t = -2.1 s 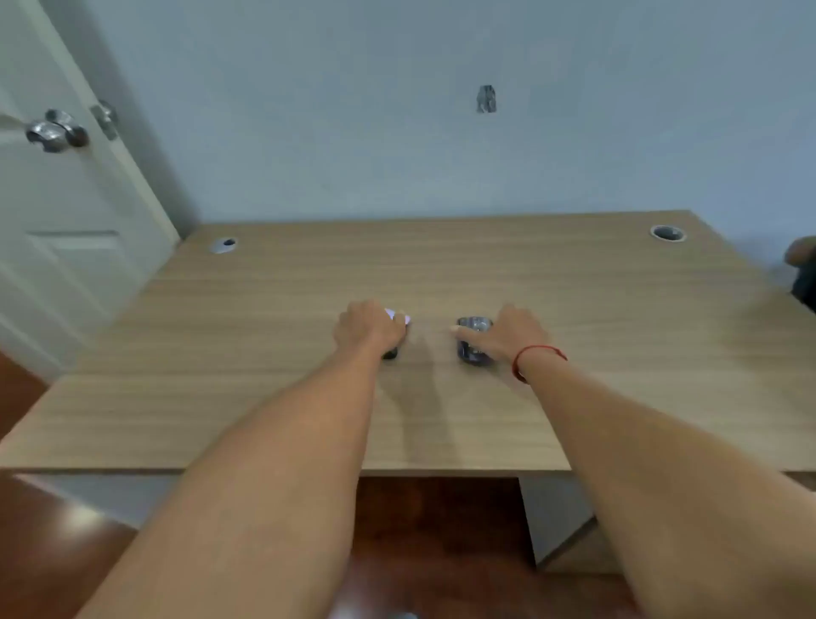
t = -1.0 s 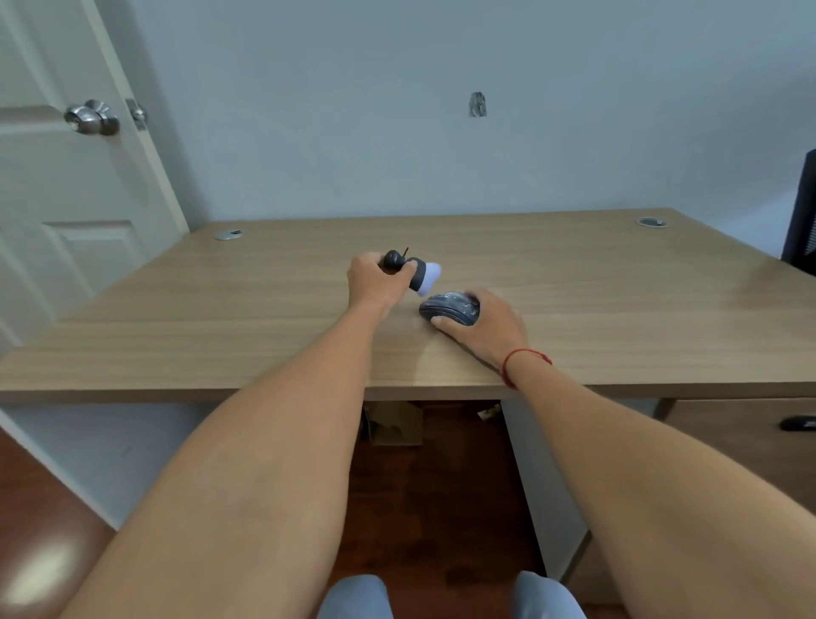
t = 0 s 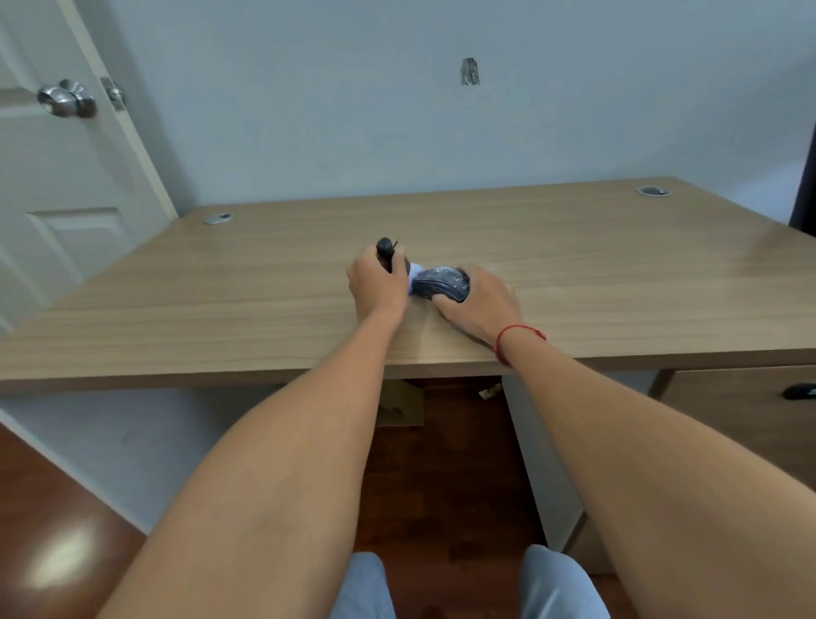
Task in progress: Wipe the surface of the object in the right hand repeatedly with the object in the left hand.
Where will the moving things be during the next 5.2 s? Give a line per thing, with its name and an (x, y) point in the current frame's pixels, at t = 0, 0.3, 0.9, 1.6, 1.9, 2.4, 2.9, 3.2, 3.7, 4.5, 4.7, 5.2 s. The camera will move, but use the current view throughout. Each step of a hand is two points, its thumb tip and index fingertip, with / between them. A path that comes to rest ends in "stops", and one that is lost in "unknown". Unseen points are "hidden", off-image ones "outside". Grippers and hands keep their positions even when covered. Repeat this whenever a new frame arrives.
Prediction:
black brush with white bristles: (398, 265) (399, 262) (422, 256) (414, 252) (408, 264) (412, 260) (424, 258) (426, 258) (406, 247) (409, 247) (406, 258) (407, 258)
left hand: (395, 245)/(388, 264) (399, 245)/(394, 256) (414, 235)/(409, 255) (405, 233)/(404, 249) (403, 248)/(400, 265) (410, 247)/(407, 267) (420, 241)/(415, 260) (424, 242)/(417, 259) (400, 232)/(397, 241) (405, 233)/(398, 246) (406, 245)/(400, 253) (408, 244)/(403, 255)
right hand: (435, 296)/(447, 284) (433, 294)/(447, 283) (430, 296)/(448, 282) (428, 293)/(454, 279) (432, 289)/(454, 282) (460, 268)/(461, 289) (459, 266)/(463, 284) (459, 265)/(461, 283) (432, 285)/(459, 280) (443, 294)/(453, 270) (456, 291)/(451, 270) (464, 267)/(479, 266)

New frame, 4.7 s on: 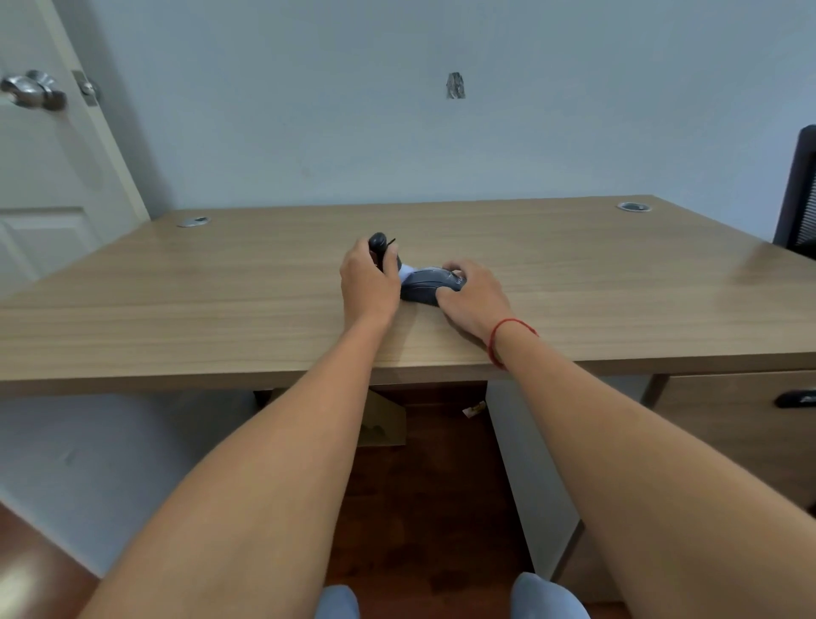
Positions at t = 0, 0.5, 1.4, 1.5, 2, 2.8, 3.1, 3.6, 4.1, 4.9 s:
black brush with white bristles: (390, 258) (390, 258) (398, 252) (404, 250) (404, 260) (409, 255) (397, 261) (412, 249) (400, 250) (410, 254)
left hand: (390, 244)/(384, 253) (392, 243)/(387, 255) (395, 237)/(390, 252) (400, 233)/(393, 249) (402, 242)/(392, 264) (414, 237)/(401, 256) (401, 240)/(390, 261) (408, 227)/(398, 247) (410, 242)/(397, 239) (405, 234)/(396, 251)
right hand: (442, 294)/(436, 272) (451, 268)/(466, 270) (412, 292)/(444, 264) (411, 293)/(439, 263) (411, 292)/(458, 258) (414, 291)/(446, 282) (412, 293)/(446, 274) (412, 298)/(437, 275) (413, 298)/(433, 277) (408, 294)/(435, 284)

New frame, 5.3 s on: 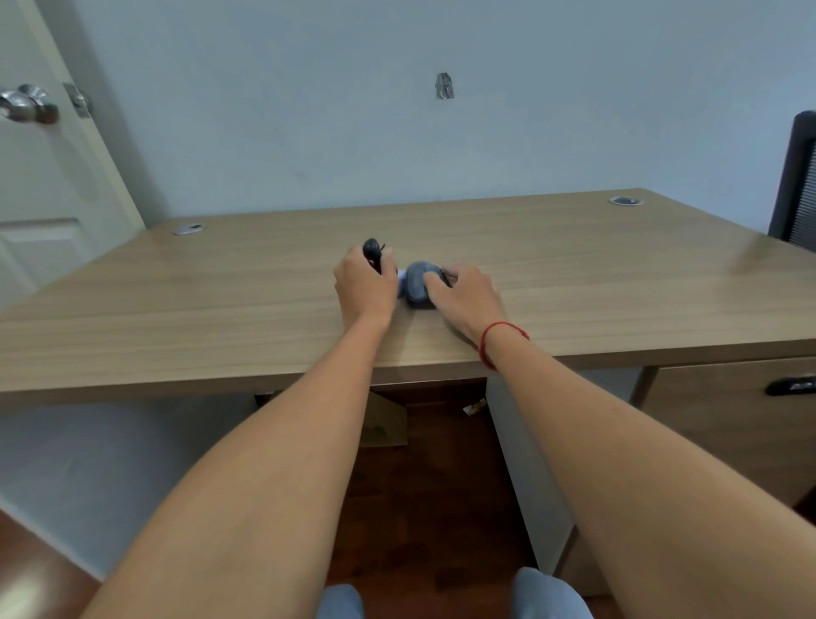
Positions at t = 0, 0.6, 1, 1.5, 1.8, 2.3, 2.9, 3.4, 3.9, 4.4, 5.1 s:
black brush with white bristles: (381, 263) (399, 263) (367, 257) (386, 262) (395, 258) (398, 247) (391, 256) (387, 252) (413, 250) (422, 253) (423, 252)
left hand: (383, 243)/(376, 261) (394, 244)/(386, 261) (363, 241)/(354, 255) (383, 246)/(374, 255) (392, 242)/(383, 251) (392, 233)/(383, 246) (387, 239)/(380, 257) (378, 230)/(375, 249) (421, 236)/(412, 243) (436, 235)/(429, 236) (438, 238)/(429, 239)
right hand: (428, 280)/(434, 297) (436, 270)/(433, 274) (439, 271)/(435, 281) (414, 291)/(433, 281) (409, 293)/(435, 274) (414, 292)/(430, 273) (453, 283)/(452, 252) (408, 290)/(431, 277) (404, 294)/(446, 246) (405, 298)/(448, 249) (406, 300)/(450, 242)

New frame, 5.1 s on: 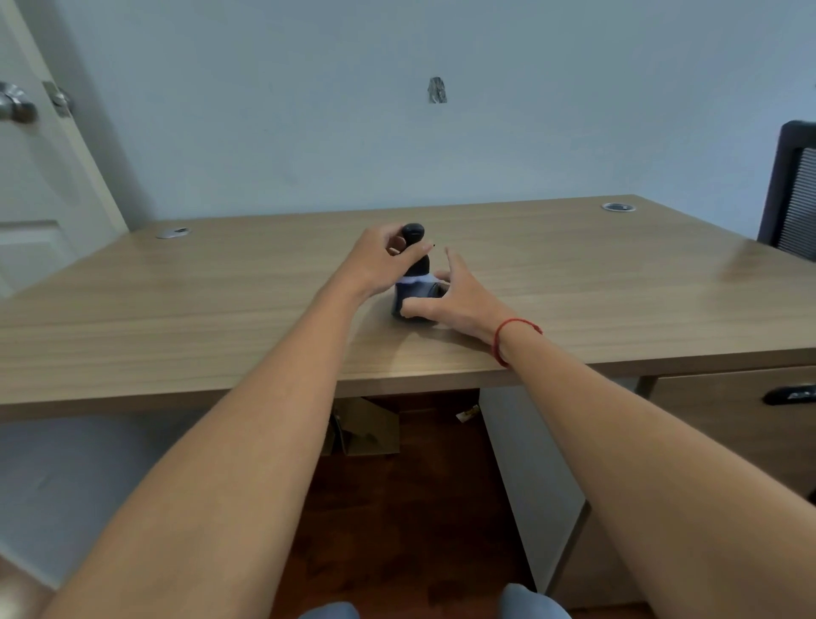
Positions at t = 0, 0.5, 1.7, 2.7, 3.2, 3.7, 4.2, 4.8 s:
black brush with white bristles: (416, 258) (417, 260) (383, 277) (411, 254) (415, 252) (424, 247) stops
left hand: (430, 243)/(422, 245) (434, 238)/(425, 239) (382, 251)/(376, 272) (431, 240)/(428, 241) (429, 235)/(422, 238) (440, 225)/(425, 235) (432, 218)/(429, 229) (440, 231)/(430, 228)
right hand: (398, 308)/(443, 248) (397, 307)/(414, 270) (410, 302)/(420, 264) (408, 304)/(444, 252) stops

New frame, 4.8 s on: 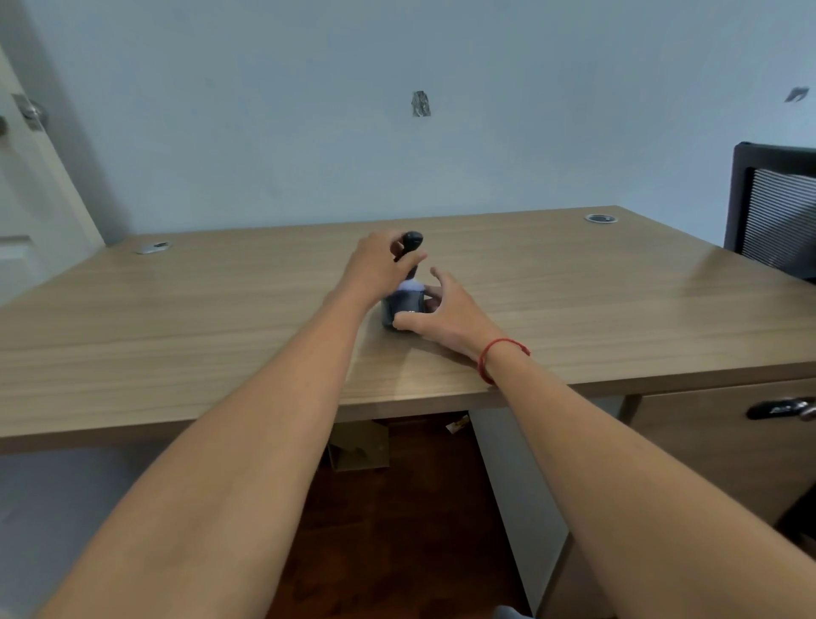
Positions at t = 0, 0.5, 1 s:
black brush with white bristles: (408, 263) (374, 275) (356, 312)
left hand: (424, 249)/(414, 245) (384, 265)/(374, 270) (381, 331)/(372, 308)

